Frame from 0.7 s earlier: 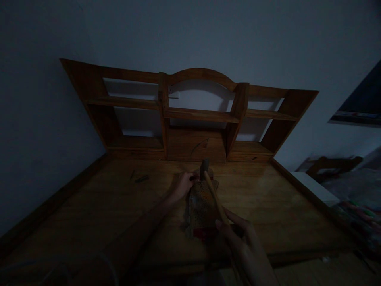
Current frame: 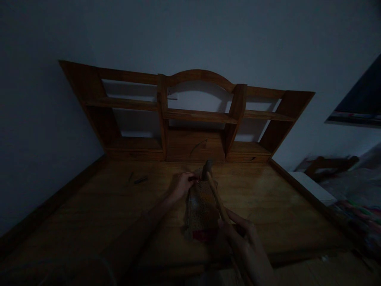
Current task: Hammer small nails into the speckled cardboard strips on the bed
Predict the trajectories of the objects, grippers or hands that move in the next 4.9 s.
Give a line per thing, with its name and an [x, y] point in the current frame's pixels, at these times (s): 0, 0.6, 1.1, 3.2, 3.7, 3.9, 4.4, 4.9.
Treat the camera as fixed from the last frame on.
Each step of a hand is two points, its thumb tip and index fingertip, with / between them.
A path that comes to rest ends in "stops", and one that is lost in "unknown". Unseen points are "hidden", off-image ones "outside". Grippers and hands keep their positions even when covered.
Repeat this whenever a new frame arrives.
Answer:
wooden-handled hammer: [219, 203] [221, 204] [220, 203] [258, 204] [262, 211] [261, 210] [257, 205] [253, 201]
small metal nail: hidden hidden hidden hidden hidden hidden [184, 169] [197, 180]
right hand: [225, 218]/[224, 212] [227, 222]/[228, 215] [226, 220]/[225, 212] [265, 216]/[250, 211] [267, 215]/[252, 206] [266, 216]/[251, 208] [261, 213]/[249, 208] [256, 212]/[246, 211]

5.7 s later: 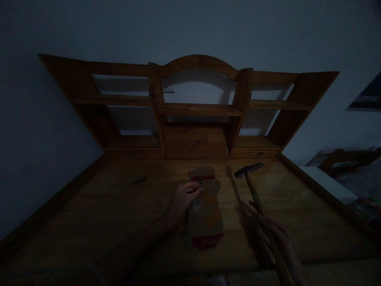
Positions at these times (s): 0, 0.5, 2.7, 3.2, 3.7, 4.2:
wooden-handled hammer: [259, 206] [259, 207] hidden hidden [222, 212] [221, 213]

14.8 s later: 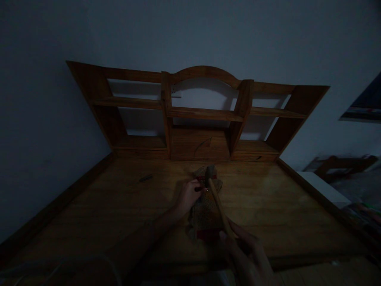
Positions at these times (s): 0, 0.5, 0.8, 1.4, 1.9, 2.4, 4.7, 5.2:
wooden-handled hammer: [221, 211] [222, 211] [222, 211] [221, 211] [222, 211] [244, 198] [265, 200] [264, 200]
small metal nail: hidden hidden hidden hidden hidden hidden [198, 173] [208, 185]
left hand: [206, 188]/[206, 190] [206, 189]/[206, 190] [206, 188]/[206, 191] [207, 189]/[206, 191] [206, 189]/[206, 192] [206, 188]/[206, 188] [196, 174]/[194, 172] [207, 185]/[206, 185]
right hand: [225, 254]/[223, 236] [227, 252]/[222, 236] [226, 253]/[223, 237] [227, 248]/[224, 233] [225, 250]/[224, 233] [246, 234]/[242, 217] [264, 206]/[257, 201] [262, 205]/[257, 200]

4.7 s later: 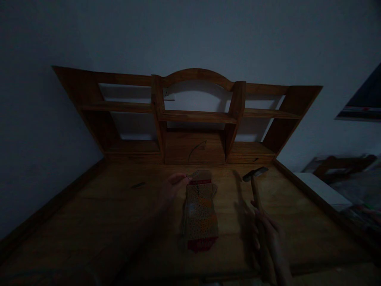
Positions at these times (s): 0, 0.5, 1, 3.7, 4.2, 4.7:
wooden-handled hammer: [259, 207] [258, 206] [258, 207] [217, 224] stops
small metal nail: [190, 178] [201, 191] [199, 197] stops
left hand: [188, 179]/[186, 177] [199, 191]/[198, 190] [199, 197]/[201, 195] [197, 197]/[201, 198] stops
right hand: [258, 213]/[252, 206] [256, 211]/[251, 206] [256, 212]/[251, 206] [223, 276]/[218, 254] [220, 276]/[217, 255] [224, 273]/[221, 253]

